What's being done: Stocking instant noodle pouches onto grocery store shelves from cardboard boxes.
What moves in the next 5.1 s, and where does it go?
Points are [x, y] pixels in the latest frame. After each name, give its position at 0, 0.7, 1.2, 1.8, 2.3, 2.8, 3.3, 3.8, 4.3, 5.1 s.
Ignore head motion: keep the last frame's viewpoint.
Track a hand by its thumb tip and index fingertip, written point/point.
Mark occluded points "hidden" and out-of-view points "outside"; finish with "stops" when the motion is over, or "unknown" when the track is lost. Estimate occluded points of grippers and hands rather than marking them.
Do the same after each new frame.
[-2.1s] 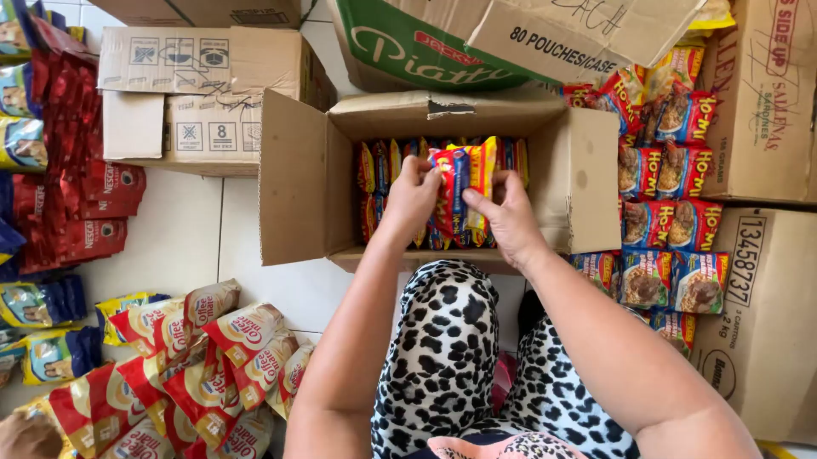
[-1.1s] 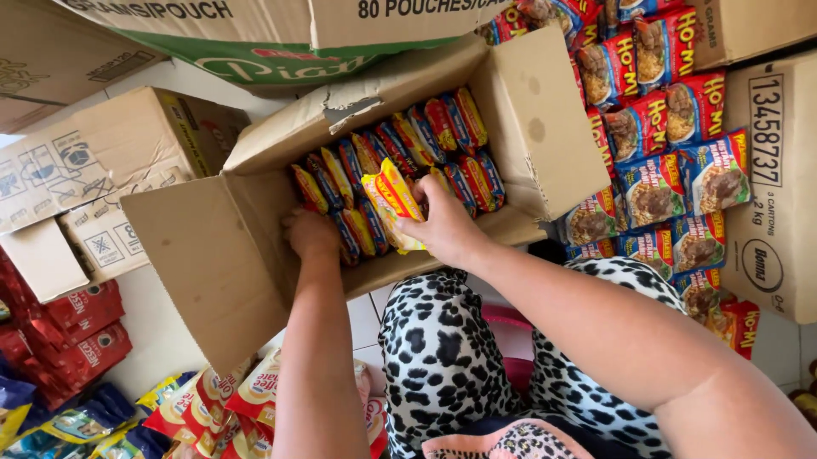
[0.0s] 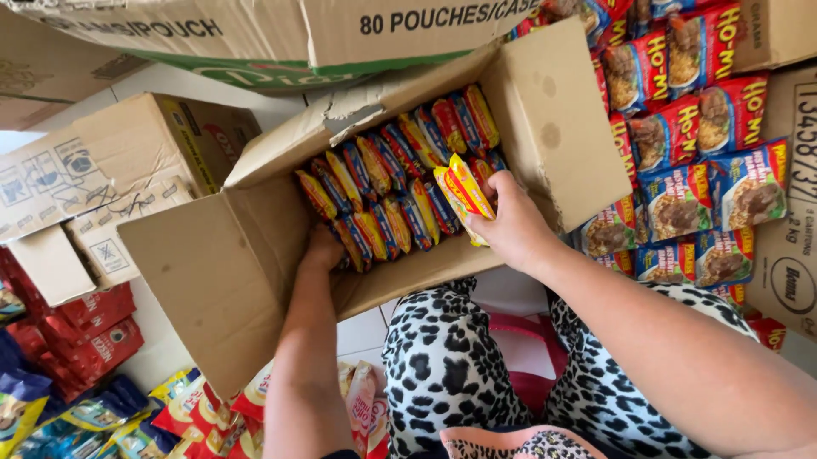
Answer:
open brown cardboard box: [377, 198] [377, 198] [393, 232] [403, 231] [409, 224] [410, 231] [408, 234] [383, 204] [386, 210] [398, 214]
yellow Payless noodle pouch: [466, 199] [485, 177] [478, 144] [532, 166] [532, 166] [532, 166] [532, 166] hidden hidden hidden
red and blue Ho-Mi noodle pouch: [345, 245] [353, 300] [353, 300] hidden hidden hidden hidden hidden hidden hidden
left hand: [344, 237]/[332, 223] [494, 167]/[466, 157] [467, 133]/[463, 132] [389, 174]/[338, 120] [378, 147]/[370, 129] [387, 177]/[390, 144] [370, 160]/[386, 132] [565, 156]/[580, 133] [602, 54]/[595, 54] [612, 31]/[611, 40]
right hand: [469, 216]/[488, 195] [487, 203]/[498, 182] [503, 259]/[505, 237] [545, 230]/[570, 174] [565, 244]/[579, 247] [563, 235]/[579, 233] [549, 238]/[558, 211] [539, 230]/[550, 191] [558, 258]/[565, 192] outside

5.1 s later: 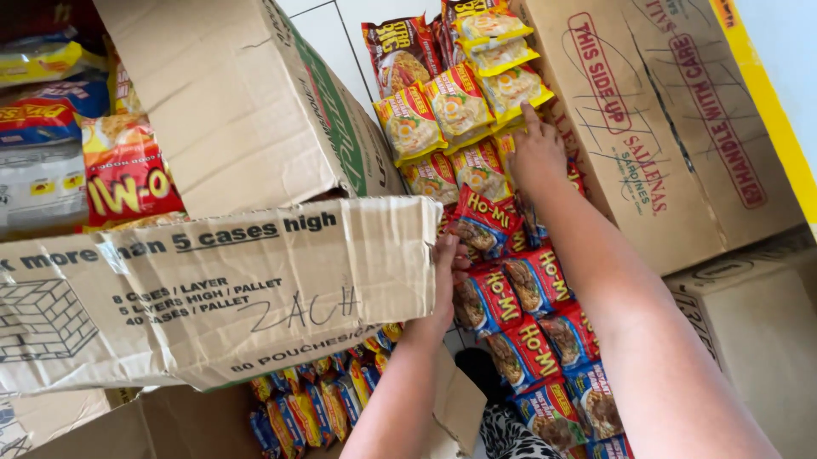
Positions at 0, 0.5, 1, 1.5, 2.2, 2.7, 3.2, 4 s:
yellow Payless noodle pouch: [514, 93] [514, 131] [488, 241] [491, 262] [478, 253] [483, 258] [493, 225] [525, 242]
red and blue Ho-Mi noodle pouch: [559, 211] [559, 211] [559, 211] [559, 211] [536, 204] [531, 260] [492, 262] [487, 265]
red and blue Ho-Mi noodle pouch: [596, 262] [596, 262] [596, 262] [596, 262] [596, 262] [596, 262] [596, 262] [580, 256]
left hand: [449, 239]/[455, 239] [455, 248]/[458, 235] [454, 241]/[469, 247] [487, 255]/[483, 233] [466, 246]/[447, 224] [467, 249]/[454, 220] [490, 256]/[473, 233] [479, 261]/[469, 234]
right hand: [510, 159]/[518, 136] [501, 198]/[508, 169] [495, 310]/[497, 267] [522, 311]/[521, 302] [537, 225]/[551, 191] [550, 273]/[552, 246] [502, 284]/[522, 256] [568, 275]/[598, 252]

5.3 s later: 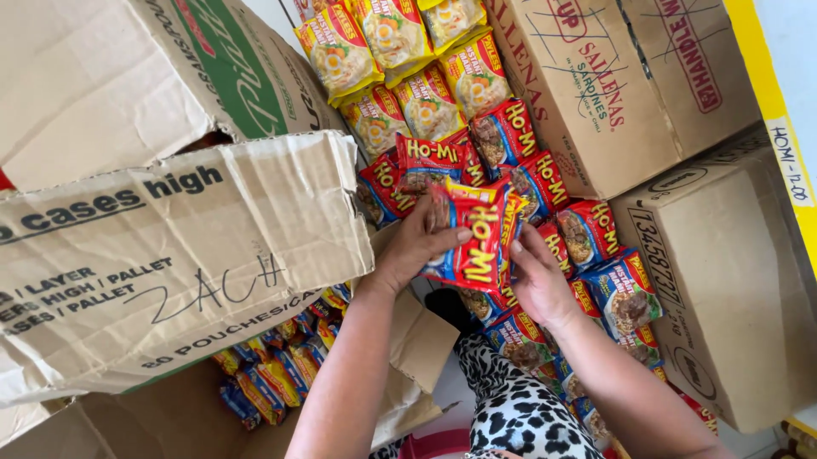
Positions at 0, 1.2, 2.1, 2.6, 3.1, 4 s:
yellow Payless noodle pouch: [509, 229] [294, 330] [292, 305] [284, 281] [284, 259] hidden
red and blue Ho-Mi noodle pouch: [467, 237] [253, 359] [260, 334] [255, 300] [270, 274] hidden
red and blue Ho-Mi noodle pouch: [516, 242] [285, 329] [285, 312] [288, 285] [298, 259] hidden
left hand: [468, 236]/[450, 188] [253, 330]/[247, 308] [322, 334]/[255, 299] [311, 294]/[246, 283] [308, 277]/[251, 268] outside/[543, 458]
right hand: [513, 245]/[503, 222] [300, 337]/[306, 296] [321, 335]/[293, 290] [325, 323]/[317, 292] [328, 313]/[326, 286] [588, 443]/[590, 427]

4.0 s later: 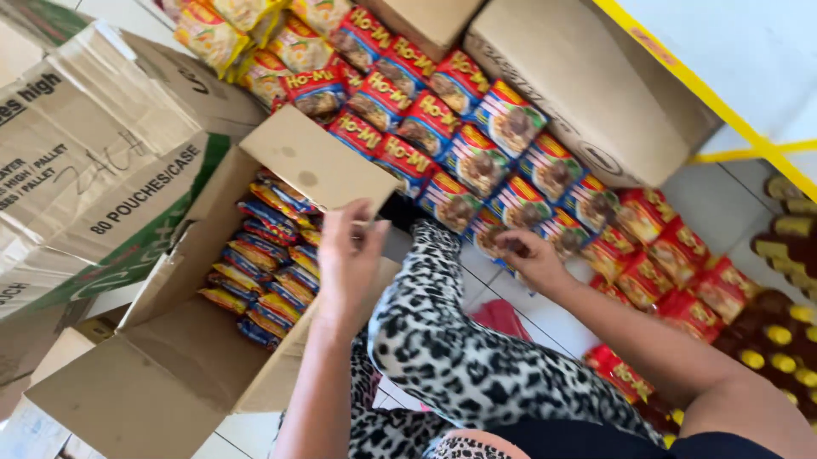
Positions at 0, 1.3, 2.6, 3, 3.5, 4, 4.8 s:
red and orange Ho-Mi noodle pouch: [689, 316] [687, 324] [672, 332] [690, 335] [665, 335] [645, 309] [640, 319]
blue Payless noodle pouch: [564, 235] [564, 235] [564, 235] [564, 235] [564, 235] [564, 235] [594, 271]
left hand: [381, 225]/[367, 201] [587, 312]/[580, 313] [603, 313]/[567, 287] [614, 317]/[611, 290] [618, 315]/[607, 287] [566, 275]/[552, 258] [555, 260]/[551, 251]
right hand: [499, 254]/[497, 242] [658, 328]/[686, 323] [627, 326]/[626, 298] [632, 338]/[632, 303] [631, 339]/[613, 306] [588, 256]/[586, 252] [610, 278]/[617, 271]

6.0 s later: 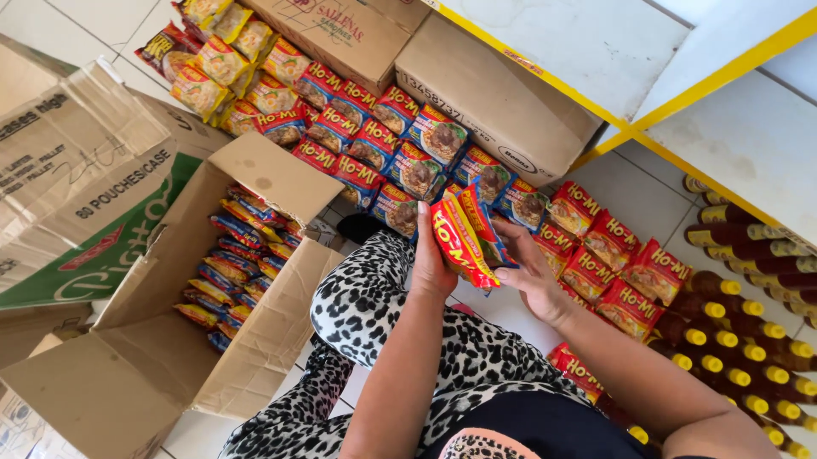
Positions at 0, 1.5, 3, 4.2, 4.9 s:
red and orange Ho-Mi noodle pouch: [462, 242] [478, 231] [479, 232] [225, 253] [232, 260]
blue Payless noodle pouch: [486, 227] [509, 209] [491, 219] [216, 238] [233, 250]
red and orange Ho-Mi noodle pouch: [588, 273] [586, 264] [516, 199] [230, 223] [250, 244]
left hand: [419, 206]/[460, 201] [446, 193]/[478, 197] [432, 198]/[422, 200] [212, 259]/[222, 263] [253, 261]/[236, 263]
right hand: [495, 271]/[494, 225] [552, 248]/[568, 232] [518, 221]/[520, 191] [229, 235]/[235, 220] [260, 256]/[256, 238]

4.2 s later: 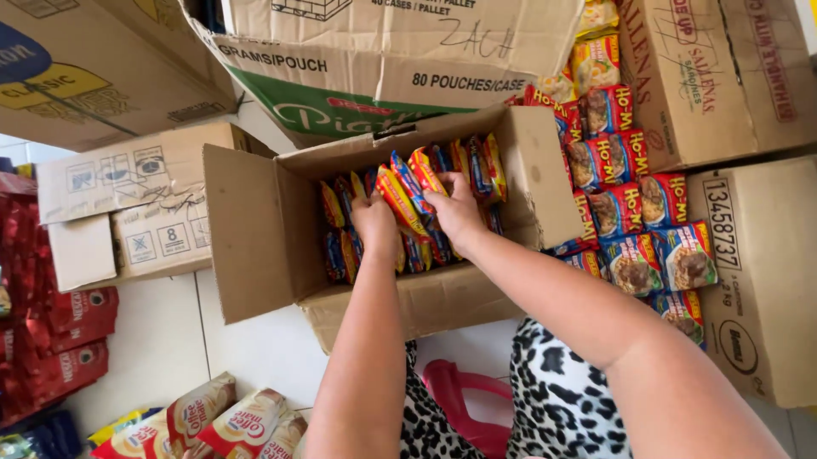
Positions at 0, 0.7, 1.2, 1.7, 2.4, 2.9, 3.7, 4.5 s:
red and orange Ho-Mi noodle pouch: [400, 201] [381, 198] [393, 198] [399, 202] [430, 199] hidden hidden hidden
blue Payless noodle pouch: [412, 186] [394, 194] [407, 197] [413, 200] [446, 201] hidden hidden hidden
red and orange Ho-Mi noodle pouch: [428, 176] [406, 195] [419, 195] [424, 198] [463, 206] hidden hidden hidden
left hand: [375, 191]/[377, 199] [396, 214]/[372, 197] [412, 224]/[383, 196] [419, 225]/[385, 199] [451, 224]/[441, 202] [565, 123]/[559, 110] [536, 121]/[518, 115] [548, 90]/[543, 101]
right hand: [426, 193]/[437, 179] [408, 216]/[418, 196] [427, 214]/[420, 197] [427, 210]/[423, 199] [490, 227]/[487, 217] [547, 135]/[550, 130] [548, 129]/[571, 88] [551, 133]/[571, 114]

